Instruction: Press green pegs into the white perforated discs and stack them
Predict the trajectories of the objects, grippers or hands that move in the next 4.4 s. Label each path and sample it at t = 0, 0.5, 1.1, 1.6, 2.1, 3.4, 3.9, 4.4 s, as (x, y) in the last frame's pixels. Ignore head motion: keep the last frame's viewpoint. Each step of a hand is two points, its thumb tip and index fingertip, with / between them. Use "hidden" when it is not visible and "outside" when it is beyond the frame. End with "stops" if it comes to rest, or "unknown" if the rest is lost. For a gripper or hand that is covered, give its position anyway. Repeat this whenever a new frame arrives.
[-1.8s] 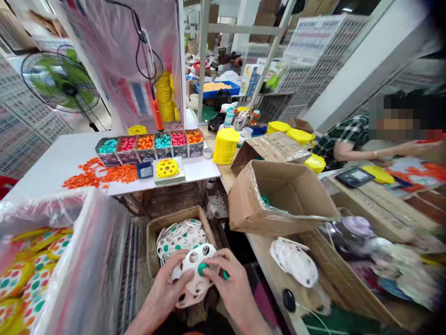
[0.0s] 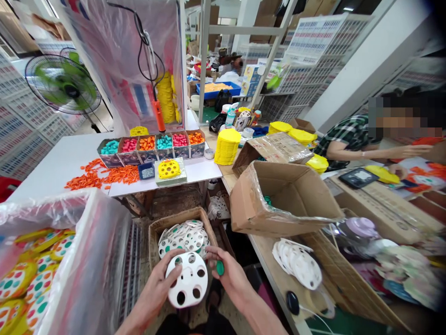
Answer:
white perforated disc: (187, 280) (189, 277) (189, 279) (189, 278) (191, 276) (196, 275) stops
green peg: (220, 268) (222, 260) (219, 257) (218, 253) (217, 254) (198, 276) stops
left hand: (183, 264)/(186, 253) (185, 273)/(187, 251) (185, 275)/(187, 253) (183, 275)/(186, 252) (186, 272)/(188, 251) (191, 274)/(195, 252) (192, 275)/(196, 255) (197, 276)/(200, 256)
right hand: (217, 250)/(208, 249) (219, 262)/(213, 249) (216, 262)/(214, 251) (221, 253)/(216, 248) (219, 257)/(217, 246) (201, 276)/(198, 274) (203, 278)/(207, 255) (201, 277)/(204, 253)

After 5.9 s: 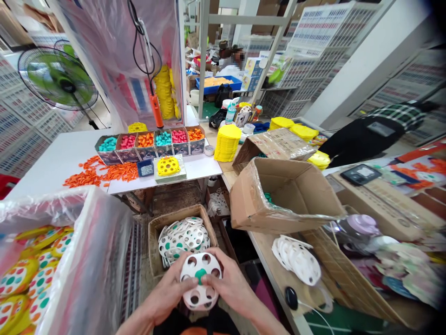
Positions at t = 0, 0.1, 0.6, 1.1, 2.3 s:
white perforated disc: (201, 275) (201, 277) (201, 274) (199, 273) (217, 251)
white perforated disc: (201, 298) (201, 300) (201, 296) (197, 296) (162, 281)
green peg: (201, 275) (202, 277) (201, 273) (199, 272) (221, 249)
left hand: (198, 280)/(199, 255) (201, 280)/(202, 258) (198, 276)/(200, 259) (197, 276)/(200, 254) (161, 272)/(163, 255)
right hand: (203, 279)/(203, 260) (202, 281)/(202, 261) (208, 265)/(202, 250) (199, 279)/(200, 251) (217, 230)/(211, 237)

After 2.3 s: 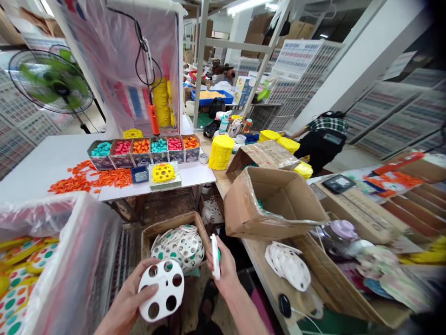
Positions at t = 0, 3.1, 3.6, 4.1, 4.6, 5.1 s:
white perforated disc: (161, 289) hidden hidden (230, 238) (226, 240) (225, 246)
green peg: hidden hidden (275, 179) (267, 206) (232, 241) (229, 248)
green peg: hidden hidden hidden (277, 210) (245, 241) (242, 247)
right hand: (215, 236)/(209, 244) (250, 207)/(255, 209) (273, 177)/(273, 183) (272, 206)/(262, 207) (235, 241)/(230, 241) (231, 248)/(233, 250)

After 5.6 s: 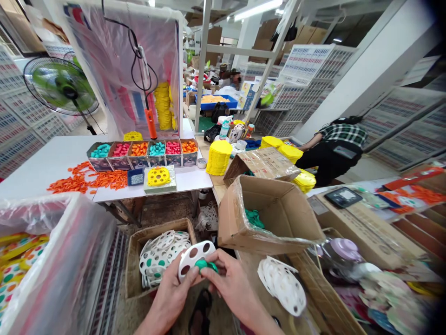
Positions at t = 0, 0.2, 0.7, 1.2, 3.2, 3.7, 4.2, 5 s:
stack of white perforated discs: (282, 285) (282, 285) (282, 285) (282, 285) (282, 285) (282, 275) (283, 275) (272, 281)
left hand: (199, 264)/(198, 250) (197, 263)/(195, 249) (190, 259)/(187, 244) (189, 266)/(188, 250) (269, 285)/(254, 266) unknown
right hand: (202, 270)/(203, 268) (206, 263)/(203, 263) (211, 255)/(209, 259) (197, 265)/(202, 266) (316, 296)/(314, 289) (307, 264)/(300, 257) (319, 273)/(310, 274) (310, 288)/(307, 290)

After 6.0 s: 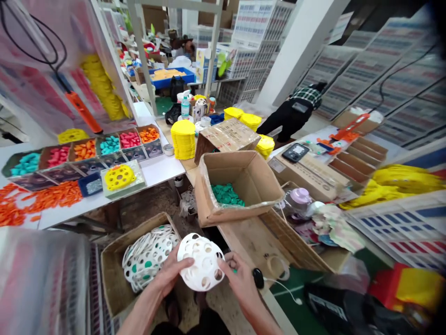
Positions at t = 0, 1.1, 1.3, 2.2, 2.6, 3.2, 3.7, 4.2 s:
stack of white perforated discs: (201, 262) (160, 269) (160, 270) (166, 271) (167, 272) (168, 274) (172, 274) (167, 281)
green peg: (235, 271) (203, 258) (200, 259) (183, 275) (184, 273) (185, 276) (186, 280) (182, 290)
left hand: (194, 260)/(192, 239) (150, 267)/(148, 243) (150, 269)/(149, 243) (164, 272)/(156, 246) (167, 274)/(159, 245) (168, 278)/(162, 247) (168, 283)/(161, 248) (154, 282)/(158, 250)
right hand: (220, 257)/(223, 266) (204, 257)/(198, 252) (201, 260)/(200, 249) (182, 273)/(187, 270) (184, 273)/(186, 269) (186, 276)/(189, 271) (186, 276)/(196, 259) (187, 283)/(200, 272)

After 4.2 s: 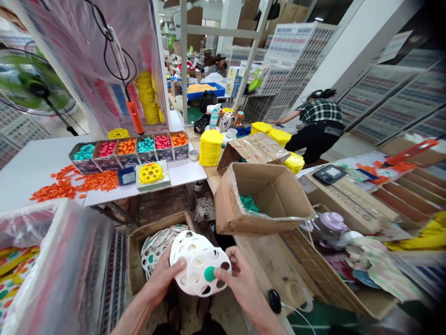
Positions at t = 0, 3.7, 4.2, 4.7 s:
handful of green pegs: hidden (273, 212) (249, 246) (224, 281)
right hand: (216, 268)/(225, 264) (259, 191)/(256, 200) unknown

